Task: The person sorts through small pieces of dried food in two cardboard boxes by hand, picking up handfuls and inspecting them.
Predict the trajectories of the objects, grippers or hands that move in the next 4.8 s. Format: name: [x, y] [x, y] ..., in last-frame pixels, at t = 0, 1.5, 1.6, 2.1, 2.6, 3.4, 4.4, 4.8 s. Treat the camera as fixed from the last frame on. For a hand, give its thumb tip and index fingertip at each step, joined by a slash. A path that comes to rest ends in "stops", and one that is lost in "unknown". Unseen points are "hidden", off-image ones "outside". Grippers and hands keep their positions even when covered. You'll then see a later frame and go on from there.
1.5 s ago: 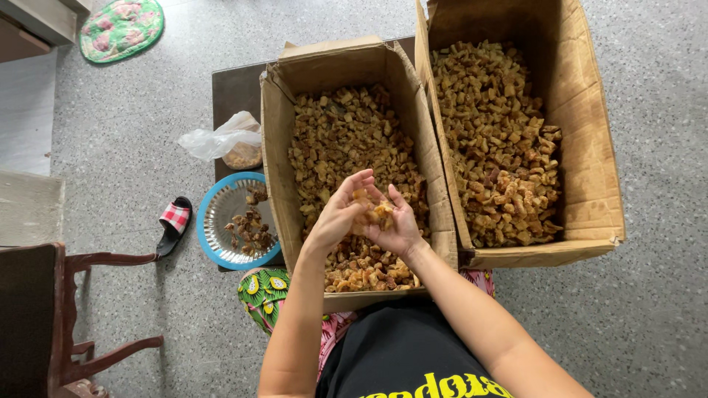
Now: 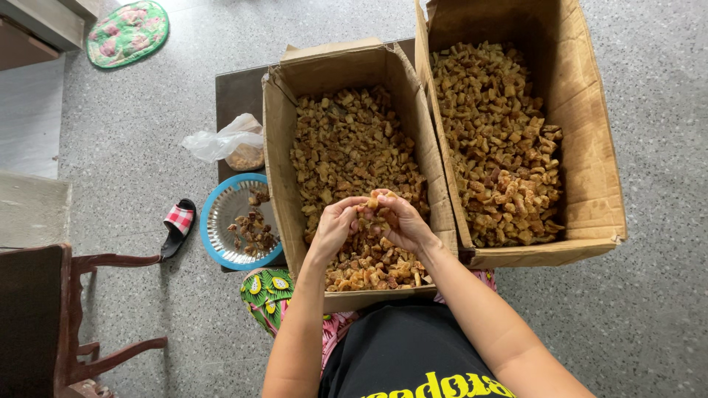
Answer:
handful of golden-brown dried food pieces: [374, 210] [383, 207] [380, 210] [369, 215] [378, 210] [373, 205] [387, 205] [518, 151]
left hand: [355, 207]/[369, 200] [358, 215]/[359, 199] [355, 213]/[356, 197] [338, 198]/[349, 194] [356, 203]/[362, 200] [361, 207]/[359, 209] [331, 206]/[340, 218] [395, 236]/[388, 213]
right hand: [381, 197]/[374, 194] [402, 184]/[382, 188] [391, 191]/[379, 193] [374, 201]/[362, 204] [399, 185]/[370, 190] [369, 206]/[368, 192] [386, 204]/[387, 195] [522, 137]/[528, 126]

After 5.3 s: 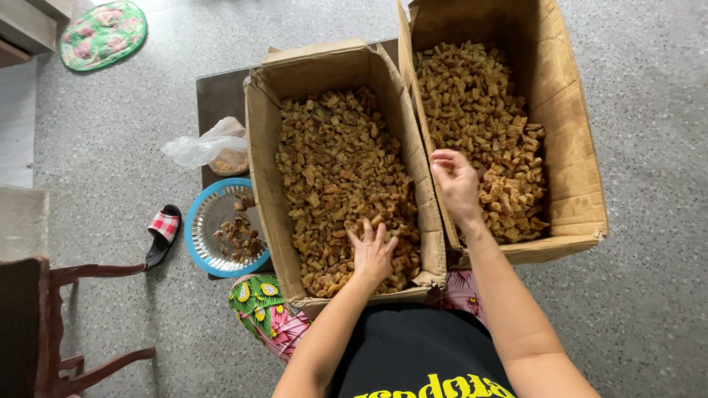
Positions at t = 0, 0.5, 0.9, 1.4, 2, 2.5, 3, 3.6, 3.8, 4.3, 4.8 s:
handful of golden-brown dried food pieces: hidden [335, 223] [360, 213] [362, 214] [368, 220] [369, 215] [367, 212] [350, 215] [347, 215] [357, 207] [361, 212]
left hand: [393, 261]/[394, 237] [337, 210]/[334, 203] [345, 197]/[354, 187] [338, 200]/[341, 192] [362, 212]/[358, 208] [349, 218]/[350, 208] [349, 209]/[350, 201] [336, 198]/[332, 189] [336, 201]/[338, 196] [329, 194]/[337, 186] [336, 209]/[327, 198]
right hand: [433, 166]/[430, 158] [387, 189]/[379, 188] [377, 185]/[348, 189] [378, 186]/[348, 187] [383, 187]/[340, 193] [398, 182]/[353, 184] [391, 185]/[351, 187] [351, 204]/[342, 200] [354, 204]/[345, 200] [378, 188]/[353, 190] [384, 184]/[346, 187]

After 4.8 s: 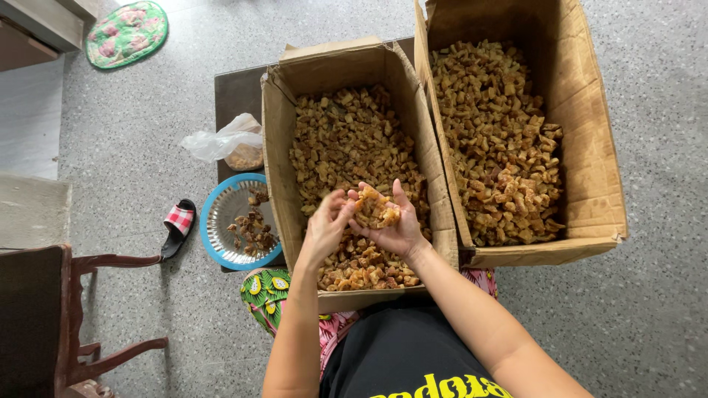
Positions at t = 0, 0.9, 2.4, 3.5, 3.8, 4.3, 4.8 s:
left hand: [350, 204]/[341, 192] [355, 215]/[357, 196] [343, 195]/[346, 194] [369, 295]/[347, 254] [367, 277]/[351, 247] [360, 209]/[365, 192] [362, 209]/[364, 192]
right hand: [399, 180]/[361, 182] [403, 180]/[368, 181] [408, 181]/[370, 184] [400, 226]/[395, 214] [390, 288]/[368, 254] [395, 213]/[385, 188] [398, 182]/[378, 188]

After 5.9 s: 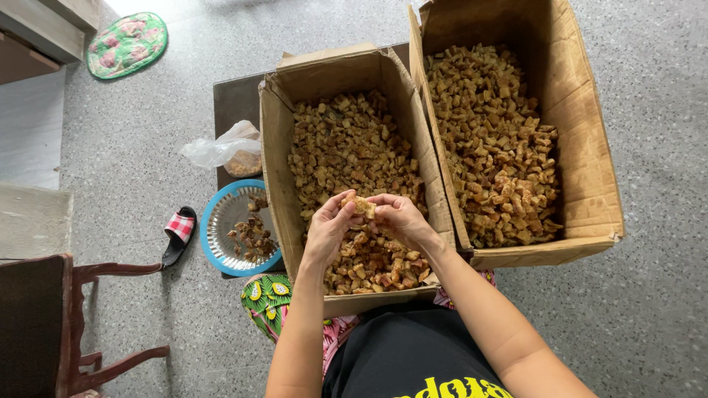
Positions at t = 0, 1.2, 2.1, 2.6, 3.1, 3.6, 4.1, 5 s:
left hand: [350, 203]/[353, 191] [329, 194]/[344, 191] [344, 195]/[361, 202] [352, 202]/[368, 197] [359, 208]/[354, 196] [359, 206]/[367, 204] [367, 211]/[363, 202] [355, 210]/[358, 202]
right hand: [375, 207]/[364, 202] [374, 209]/[366, 194] [389, 210]/[374, 201] [394, 205]/[381, 197] [391, 200]/[382, 194] [378, 204]/[369, 206] [385, 198]/[364, 195] [388, 191]/[365, 195]

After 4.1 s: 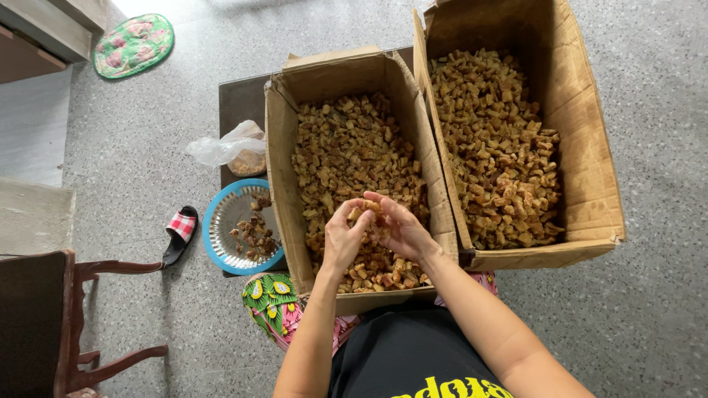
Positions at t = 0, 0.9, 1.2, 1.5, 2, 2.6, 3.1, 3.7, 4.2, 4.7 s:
handful of golden-brown dried food pieces: [372, 213] [377, 211] [385, 219] [398, 210] hidden hidden hidden hidden hidden hidden
handful of golden-brown dried food pieces: hidden hidden hidden hidden hidden hidden [369, 212] [374, 214] [383, 221] [384, 219]
left hand: [370, 212]/[365, 203] [357, 211]/[360, 203] [382, 228]/[393, 204] [332, 212]/[336, 197] [376, 246]/[353, 204] [369, 254]/[369, 225] [359, 236]/[365, 190] [354, 218]/[351, 177] [363, 213]/[361, 194] [352, 216]/[356, 201]
right hand: [388, 199]/[367, 196] [391, 192]/[368, 196] [405, 184]/[365, 192] [404, 184]/[389, 191] [518, 121]/[539, 110] [390, 207]/[387, 202] [394, 189]/[370, 195] [392, 197]/[371, 193] stops

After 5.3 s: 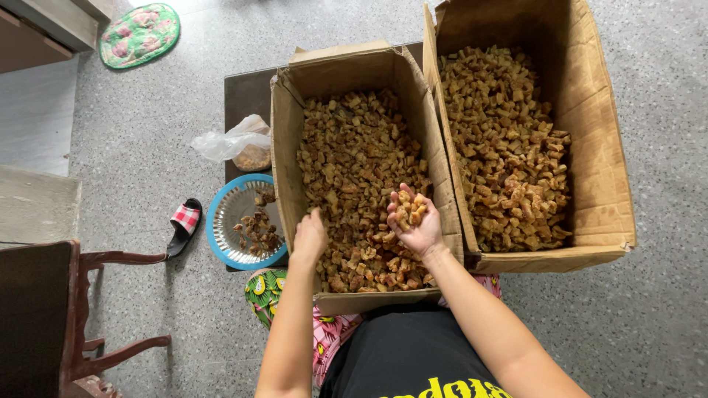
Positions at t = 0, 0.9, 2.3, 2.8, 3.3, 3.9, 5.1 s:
handful of golden-brown dried food pieces: [408, 209] [452, 175] hidden hidden hidden hidden hidden
small clump of golden-brown dried food: hidden [357, 219] [365, 210] [367, 209] [366, 204] [370, 206] [370, 209]
left hand: [309, 229]/[315, 208] [349, 219]/[355, 202] [357, 210]/[360, 197] [351, 214]/[357, 195] [352, 214]/[354, 191] [352, 206]/[355, 191] [371, 217]/[366, 193]
right hand: [418, 195]/[402, 184] [459, 157]/[449, 155] [370, 208]/[368, 202] [379, 200]/[370, 195] [389, 193]/[377, 194] [392, 194]/[379, 198] [377, 203]/[364, 201]

